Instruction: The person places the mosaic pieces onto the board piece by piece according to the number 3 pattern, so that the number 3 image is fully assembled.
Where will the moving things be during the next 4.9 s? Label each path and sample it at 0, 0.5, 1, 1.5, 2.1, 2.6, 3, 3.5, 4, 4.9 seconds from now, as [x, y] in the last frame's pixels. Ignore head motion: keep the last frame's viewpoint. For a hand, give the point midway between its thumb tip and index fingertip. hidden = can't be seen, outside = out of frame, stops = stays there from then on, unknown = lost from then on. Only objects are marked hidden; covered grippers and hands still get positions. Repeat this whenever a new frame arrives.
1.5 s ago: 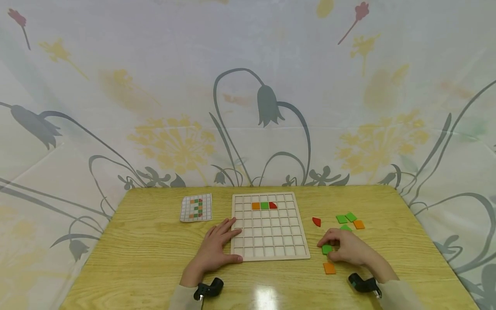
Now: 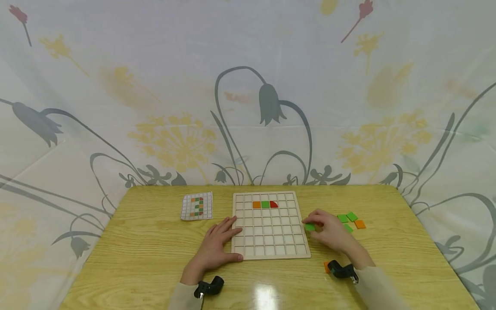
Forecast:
green square tile: [309, 227] [292, 218] [280, 213] [276, 213] stops
right hand: [307, 228] [290, 217] [279, 212] [276, 212] [275, 214] [278, 212] [278, 212] [279, 211] [285, 206] [314, 224]

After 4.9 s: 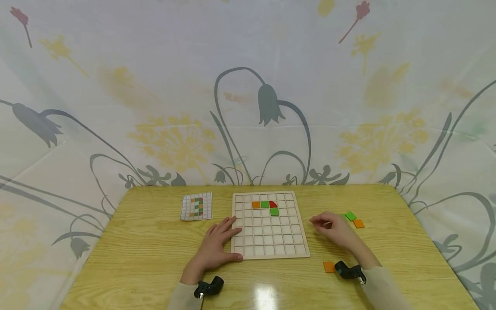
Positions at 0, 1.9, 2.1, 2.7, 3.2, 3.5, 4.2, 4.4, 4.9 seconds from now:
orange square tile: [329, 267] [327, 263] [326, 262] [323, 254] [322, 248] [322, 245] [309, 233] [303, 230] [288, 222]
right hand: [313, 224] [322, 260] [321, 260] [319, 253] [319, 247] [318, 244] [306, 232] [301, 230] [287, 223]

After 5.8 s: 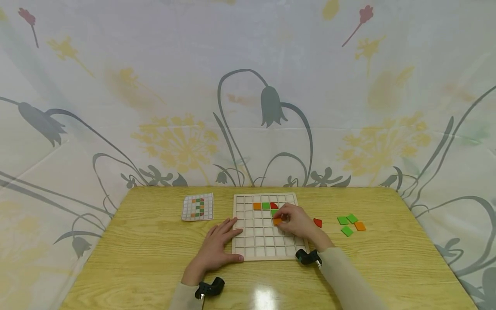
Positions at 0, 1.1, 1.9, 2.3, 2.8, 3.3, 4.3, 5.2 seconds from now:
right hand: [278, 221] [276, 223] [278, 222] [279, 219] [281, 218] [289, 216] [318, 216] [348, 217]

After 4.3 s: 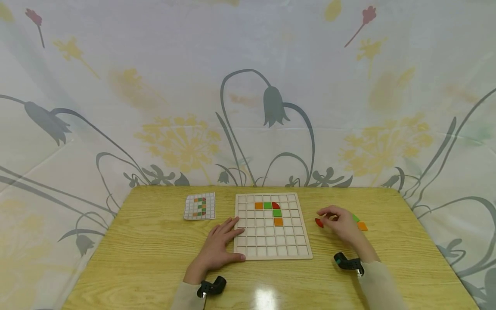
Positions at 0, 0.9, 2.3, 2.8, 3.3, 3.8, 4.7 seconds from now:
green square tile: [355, 218] [355, 218] [353, 219] [354, 219] [356, 217] [351, 214] [307, 216]
right hand: [320, 216] [349, 217] [353, 218] [354, 217] [357, 216] [349, 212] [305, 216]

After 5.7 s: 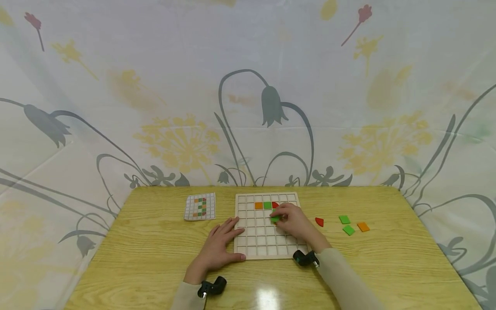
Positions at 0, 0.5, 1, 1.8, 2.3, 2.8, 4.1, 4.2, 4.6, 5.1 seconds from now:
right hand: [275, 220] [271, 221] [271, 222] [272, 221] [271, 222] [271, 222] [311, 212] [317, 213] [338, 219] [349, 226]

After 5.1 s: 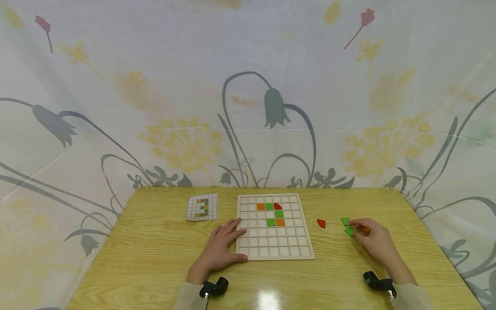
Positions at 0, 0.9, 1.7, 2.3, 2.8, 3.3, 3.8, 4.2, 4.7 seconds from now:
green square tile: [350, 232] [349, 233] [349, 233] [343, 233] [328, 233] [311, 234] [296, 233] [289, 231] [285, 233]
right hand: [351, 227] [347, 232] [347, 233] [340, 233] [326, 233] [310, 234] [295, 234] [289, 233] [286, 233]

